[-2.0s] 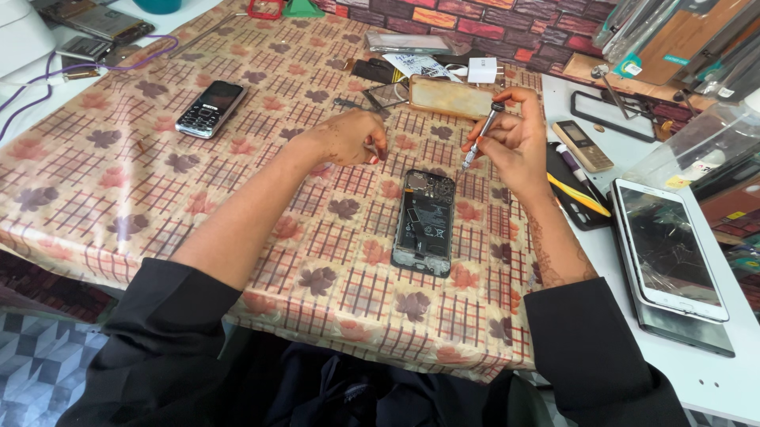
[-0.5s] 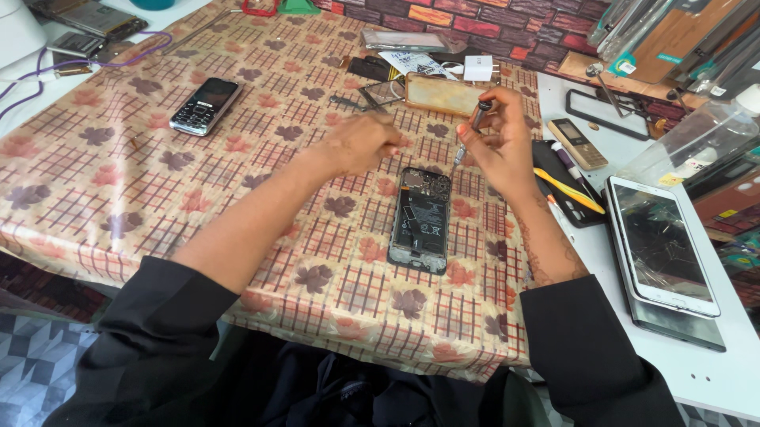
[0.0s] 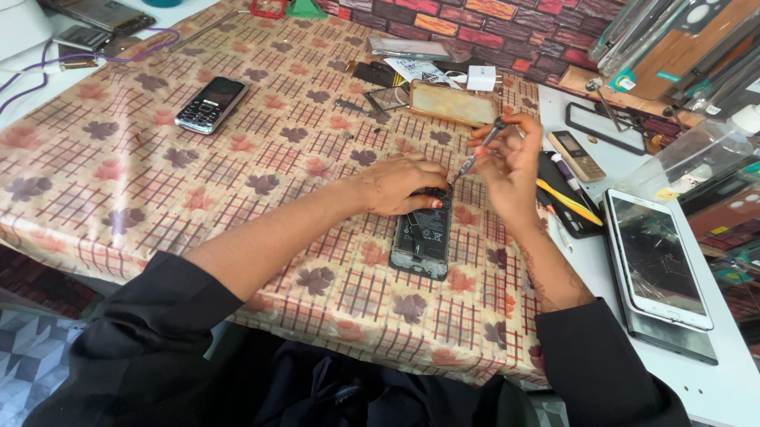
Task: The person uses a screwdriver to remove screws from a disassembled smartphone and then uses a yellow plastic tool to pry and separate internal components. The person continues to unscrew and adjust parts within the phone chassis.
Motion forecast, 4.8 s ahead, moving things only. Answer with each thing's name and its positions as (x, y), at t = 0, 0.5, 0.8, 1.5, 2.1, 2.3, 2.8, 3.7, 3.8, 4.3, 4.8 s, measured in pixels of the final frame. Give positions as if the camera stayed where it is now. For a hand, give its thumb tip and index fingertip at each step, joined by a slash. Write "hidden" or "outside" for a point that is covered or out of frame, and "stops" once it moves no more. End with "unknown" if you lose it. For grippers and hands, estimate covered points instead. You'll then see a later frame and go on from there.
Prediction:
left hand: (436, 208)/(443, 193) (440, 206)/(446, 188) (440, 205)/(448, 188) (441, 207)/(446, 190) (435, 193)/(442, 180) (436, 198)/(444, 187) (435, 198)/(444, 187) (416, 174)/(419, 168) (398, 169)/(411, 154) (378, 153)/(391, 145) (364, 157)/(380, 154)
right hand: (480, 154)/(505, 119) (468, 150)/(497, 116) (468, 151)/(496, 113) (469, 155)/(492, 112) (482, 154)/(498, 115) (480, 156)/(496, 116) (479, 156)/(495, 116) (477, 159)/(501, 113) (477, 168)/(491, 118) (473, 167)/(486, 122) (471, 168)/(482, 123)

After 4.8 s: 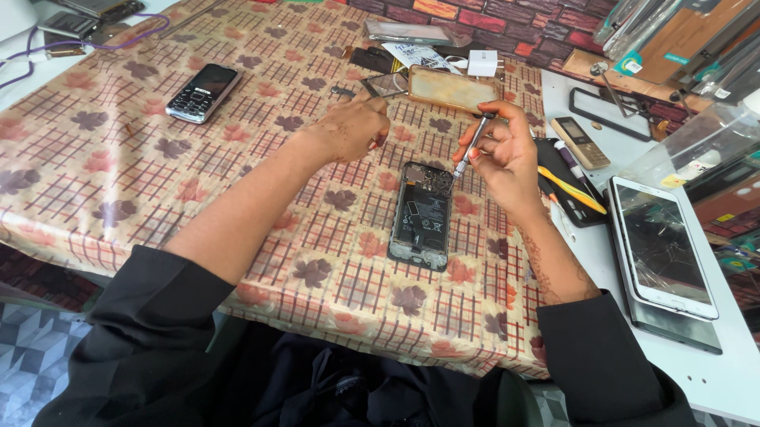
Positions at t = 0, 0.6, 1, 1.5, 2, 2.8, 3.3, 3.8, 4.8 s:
silver precision screwdriver: (473, 146) (473, 146) (475, 146) (474, 146) (471, 151) (477, 151) (476, 152) (469, 158) (500, 137)
left hand: (361, 144)/(377, 141) (363, 154)/(410, 137) (366, 156)/(410, 140) (379, 164)/(403, 135) (377, 155)/(405, 134) (365, 148)/(390, 136) (361, 149)/(378, 143) (372, 151)/(400, 138) (440, 195)/(448, 190)
right hand: (471, 154)/(483, 107) (471, 153)/(485, 107) (474, 152)/(488, 107) (474, 151)/(490, 105) (469, 150)/(487, 120) (482, 139)/(506, 115) (481, 147)/(502, 116) (463, 162)/(486, 132) (500, 146)/(531, 105)

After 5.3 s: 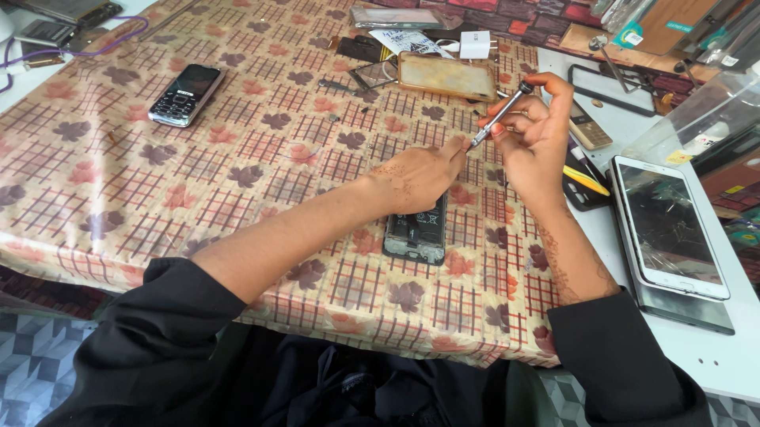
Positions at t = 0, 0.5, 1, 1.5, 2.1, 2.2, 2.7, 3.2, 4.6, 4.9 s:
silver precision screwdriver: (496, 117) (490, 124) (472, 132) (461, 142) (453, 135) (454, 136) (463, 149) (459, 131) (459, 146) (443, 163)
yellow toothbrush: (581, 178) (581, 178) (581, 178) (581, 178) (581, 178) (581, 178) (581, 178) (581, 178) (581, 178) (525, 149)
left hand: (429, 184)/(456, 149) (382, 150)/(397, 127) (361, 139)/(372, 140) (407, 203)/(416, 152) (409, 205)/(423, 159) (410, 205)/(421, 162) (411, 205)/(423, 161) (409, 205)/(426, 155) (414, 192)/(434, 155) (428, 163)/(435, 150)
right hand: (496, 128)/(529, 81) (484, 134)/(517, 87) (472, 137)/(507, 102) (470, 141)/(501, 114) (464, 139)/(498, 101) (461, 139)/(500, 106) (474, 145)/(503, 129) (466, 131)/(501, 95) (471, 161)/(478, 128) (525, 155)/(533, 126)

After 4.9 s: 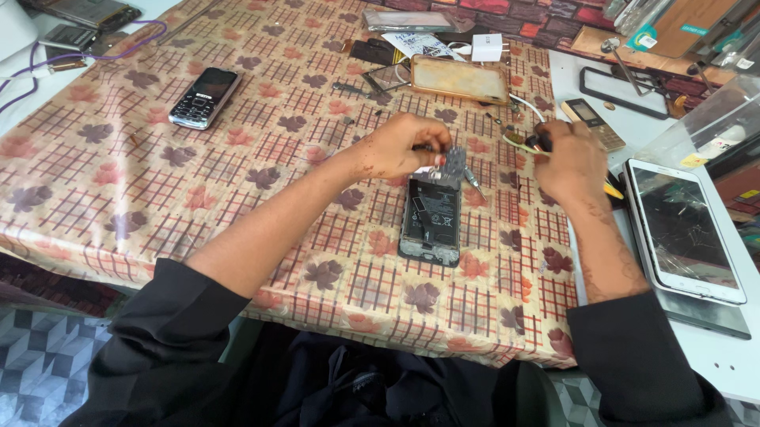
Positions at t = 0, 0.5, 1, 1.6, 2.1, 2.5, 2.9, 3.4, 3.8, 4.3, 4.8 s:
silver precision screwdriver: (470, 177) (470, 177) (470, 177) (471, 165) (519, 144) stops
opened smartphone chassis: (431, 212) (431, 212) (424, 213) (436, 137) stops
yellow toothbrush: (540, 152) (479, 141) (417, 191) (490, 149) (520, 139) (485, 176) (487, 184) (488, 180) (477, 184) (478, 192) (479, 200)
small phone circuit board: (448, 166) (429, 109) (379, 51) (423, 138) (434, 200) stops
left hand: (442, 165)/(448, 152) (426, 107)/(425, 96) (370, 51)/(358, 47) (428, 138)/(427, 126) (446, 194)/(436, 185) (414, 168)/(424, 150) (426, 183)/(417, 157) (421, 197)/(425, 158) (422, 203)/(435, 135) (419, 208)/(443, 164) (420, 205)/(439, 178)
right hand: (538, 158)/(545, 130) (464, 213)/(473, 156) (434, 277)/(412, 190) (482, 171)/(508, 132) (513, 167)/(530, 135) (507, 182)/(499, 171) (504, 186)/(503, 179) (504, 183)/(504, 175) (492, 187)/(492, 177) (493, 194)/(491, 186) (494, 197)/(491, 190)

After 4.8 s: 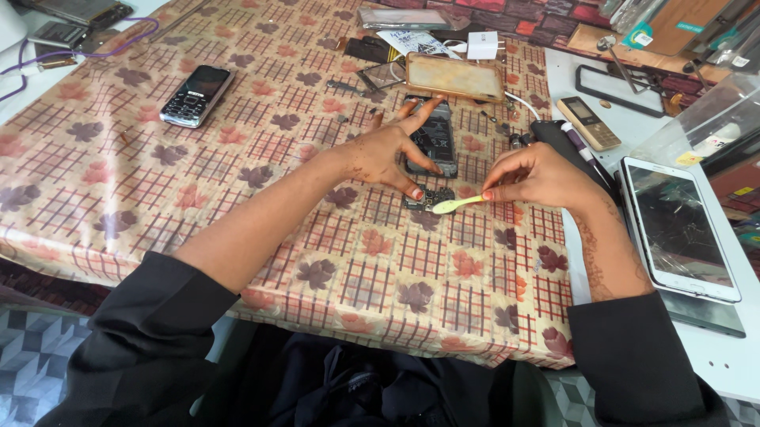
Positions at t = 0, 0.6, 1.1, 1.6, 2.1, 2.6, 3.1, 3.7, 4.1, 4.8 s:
yellow toothbrush: (473, 199) (472, 186) (469, 199) (470, 197) (480, 182) (481, 183) (462, 188) (438, 194) (446, 194) (442, 187)
left hand: (414, 205)/(433, 176) (414, 206)/(424, 187) (415, 206)/(423, 189) (414, 205)/(424, 189) (416, 206)/(426, 189) (415, 204)/(424, 187) (412, 203)/(423, 188) (406, 198)/(421, 189) (406, 200)/(422, 185) (395, 212)/(408, 181)
right hand: (488, 196)/(485, 188) (488, 188)/(484, 180) (488, 200)/(484, 191) (488, 195)/(483, 188) (496, 186)/(490, 179) (495, 184)/(491, 179) (479, 190)/(476, 181) (455, 196)/(450, 186) (463, 196)/(459, 185) (456, 191)/(453, 180)

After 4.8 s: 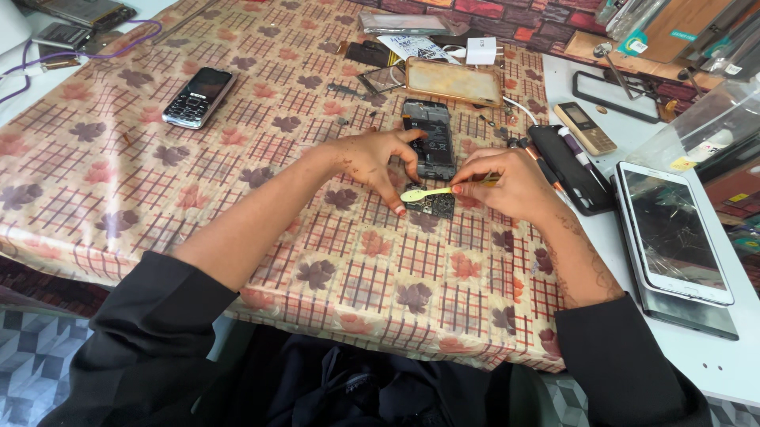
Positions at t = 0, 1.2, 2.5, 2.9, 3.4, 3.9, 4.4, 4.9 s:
opened smartphone chassis: (430, 139) (430, 139) (428, 148) (427, 196) (429, 198) (432, 190) (441, 167) (445, 166)
yellow toothbrush: (443, 190) (460, 179) (450, 148) (455, 158) (452, 163) (452, 160) (466, 149) (504, 136)
small phone circuit board: (430, 204) (430, 203) (416, 194) (353, 205) stops
left hand: (396, 214)/(409, 183) (400, 214)/(403, 182) (395, 190)/(403, 177) (361, 203)/(371, 193) (398, 212)/(415, 145) (403, 202)/(415, 128) (424, 157)/(445, 101) (425, 152)/(449, 103)
right hand: (457, 194)/(454, 183) (480, 185)/(478, 176) (449, 174)/(444, 146) (448, 185)/(437, 190) (440, 230)/(436, 154) (440, 230)/(442, 155) (440, 218)/(455, 136) (505, 145)/(512, 123)

